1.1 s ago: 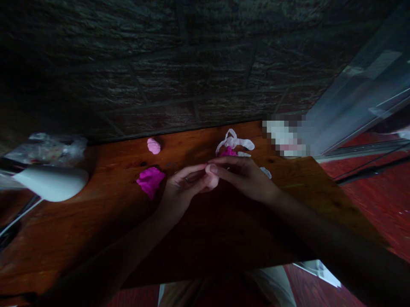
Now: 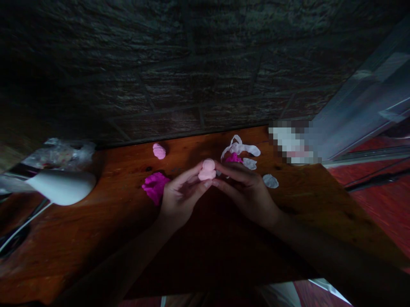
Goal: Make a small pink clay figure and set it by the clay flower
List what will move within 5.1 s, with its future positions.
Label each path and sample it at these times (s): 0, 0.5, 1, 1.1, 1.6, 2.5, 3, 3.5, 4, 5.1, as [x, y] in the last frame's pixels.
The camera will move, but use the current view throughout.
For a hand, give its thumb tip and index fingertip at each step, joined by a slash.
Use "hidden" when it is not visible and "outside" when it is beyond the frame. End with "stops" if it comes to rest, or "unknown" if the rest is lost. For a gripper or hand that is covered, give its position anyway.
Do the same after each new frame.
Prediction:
small light pink clay figure: [207, 170] [204, 171] [206, 175] [207, 176] [213, 183] [210, 180] [210, 183] [202, 180] [207, 175] [209, 183]
left hand: [212, 182]/[208, 163] [212, 186]/[203, 161] [215, 188]/[202, 156] [217, 189]/[203, 158] [221, 195]/[213, 175] [217, 190]/[212, 173] [209, 179]/[211, 170] [203, 174]/[207, 172] [206, 177]/[205, 164] [191, 165]/[191, 160]
right hand: [213, 184]/[207, 163] [214, 184]/[205, 156] [218, 177]/[206, 162] [220, 173]/[209, 162] [216, 179]/[209, 169] [217, 175]/[205, 167] [216, 176]/[205, 169] [208, 192]/[200, 168] [207, 189]/[203, 164] [211, 189]/[206, 177]

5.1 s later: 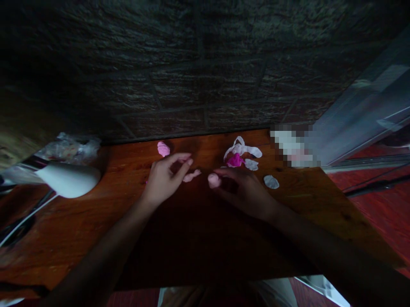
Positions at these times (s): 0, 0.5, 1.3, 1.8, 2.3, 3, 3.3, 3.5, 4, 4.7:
small light pink clay figure: [214, 180] [214, 187] [194, 199] [194, 199] [194, 199] [194, 199] [194, 199] [194, 199] [190, 196] [207, 185]
light pink clay strip: [192, 176] [196, 165] [207, 173] [203, 177] [198, 180] [196, 181] [184, 166] [180, 169] [168, 175] [168, 175]
left hand: [197, 163]/[196, 158] [200, 169]/[200, 167] [209, 177]/[212, 171] [212, 178]/[213, 174] [212, 181]/[214, 178] [211, 179]/[213, 179] [196, 166]/[198, 163] [187, 176]/[197, 172] [192, 201]/[199, 204] [211, 176]/[219, 173]
right hand: [215, 187]/[210, 175] [216, 194]/[209, 178] [222, 176]/[216, 165] [216, 181]/[209, 177] [216, 180]/[212, 178] [220, 177]/[212, 178] [229, 164]/[224, 163] [219, 181]/[217, 177] [224, 174]/[222, 175] [226, 170]/[227, 176]

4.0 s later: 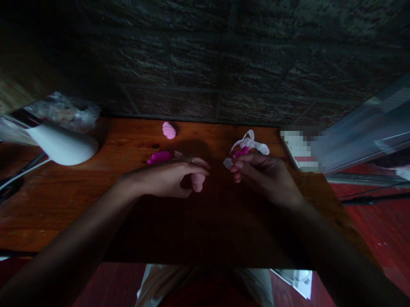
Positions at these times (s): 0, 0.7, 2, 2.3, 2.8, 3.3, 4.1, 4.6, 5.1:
small light pink clay figure: [198, 181] [220, 171] [221, 173] [221, 172] [219, 166] [218, 167] [220, 166] [220, 169] [220, 171]
left hand: [194, 187]/[201, 191] [222, 164]/[227, 163] [223, 176]/[227, 162] [225, 182]/[227, 161] [223, 177]/[223, 157] [223, 177]/[222, 158] [223, 178]/[223, 158] [224, 179]/[224, 160] [224, 181]/[225, 161]
right hand: [235, 164]/[232, 165] [240, 160]/[238, 167] [246, 170]/[247, 165] [242, 163]/[233, 166] [241, 168]/[238, 159] [250, 162]/[241, 165] [246, 166]/[241, 164] [236, 168]/[232, 168] [230, 171]/[226, 167]

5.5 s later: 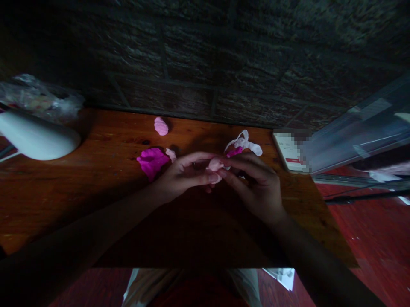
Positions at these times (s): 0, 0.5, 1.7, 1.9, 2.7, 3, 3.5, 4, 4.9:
small light pink clay figure: [215, 170] [215, 169] [218, 177] [218, 178] [215, 166] [214, 169] [209, 176] [207, 179] [214, 168]
light pink clay strip: [170, 153] [170, 153] [170, 153] [170, 153] [170, 153] [170, 153] [172, 160] [192, 163] hidden
left hand: [218, 180]/[220, 160] [220, 180]/[220, 160] [220, 183]/[223, 166] [221, 186]/[223, 167] [218, 175]/[220, 158] [192, 151]/[190, 143] [178, 167]/[175, 167] [195, 167]/[197, 166] [218, 173]/[219, 163]
right hand: [221, 174]/[216, 163] [224, 170]/[221, 168] [228, 176]/[218, 170] [227, 175]/[219, 171] [215, 182]/[214, 156] [214, 179]/[211, 165] [210, 187]/[208, 165] [206, 192]/[207, 168] [223, 171]/[222, 166]

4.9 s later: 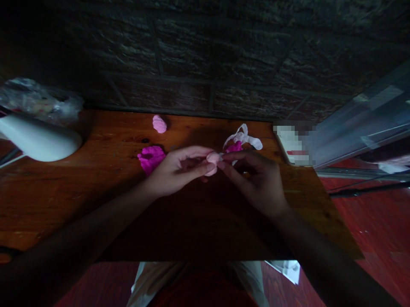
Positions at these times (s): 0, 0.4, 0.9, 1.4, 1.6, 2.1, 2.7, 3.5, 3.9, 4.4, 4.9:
small light pink clay figure: [211, 164] [211, 165] [209, 164] [211, 166] [211, 164] [210, 165] [208, 168] [209, 173] [209, 179] [205, 177] [209, 184]
left hand: [216, 169]/[216, 159] [216, 170]/[217, 159] [215, 163]/[217, 150] [216, 166]/[219, 153] [215, 166]/[218, 152] [215, 166]/[218, 154] [212, 162]/[218, 158] [216, 168]/[216, 168] [219, 170]/[218, 172] [218, 168]/[215, 172] [223, 174]/[221, 179]
right hand: [220, 167]/[220, 162] [220, 168]/[219, 166] [226, 164]/[232, 166] [224, 164]/[220, 155] [222, 166]/[218, 161] [221, 168]/[218, 167] [224, 163]/[221, 155] [220, 167]/[213, 163] [223, 168]/[208, 163] [219, 169]/[212, 168] [256, 141]/[254, 140]

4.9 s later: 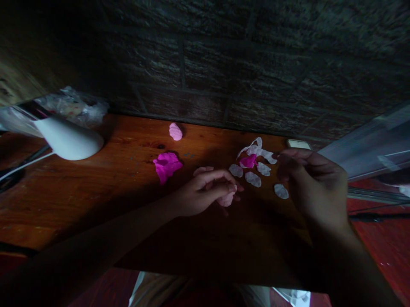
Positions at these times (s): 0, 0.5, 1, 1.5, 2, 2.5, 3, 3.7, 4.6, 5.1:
small light pink clay figure: [226, 195] [218, 182] [213, 180] [221, 182] [226, 184] [228, 182] [229, 181] [230, 182] [232, 185] [232, 186]
left hand: [243, 186]/[238, 191] [229, 179]/[227, 181] [224, 186]/[220, 191] [227, 181]/[226, 183] [230, 179]/[228, 178] [232, 180]/[230, 179] [233, 183]/[231, 181] [235, 184]/[231, 183] [238, 187]/[232, 187] [238, 186]/[235, 184]
right hand: [277, 156]/[275, 154] [247, 176]/[247, 169] [242, 178]/[244, 177] [237, 183]/[234, 173] [243, 178]/[239, 176] [243, 183]/[239, 174] [245, 181]/[243, 178] [240, 185]/[234, 174] [236, 183]/[235, 181] [235, 186]/[233, 179]

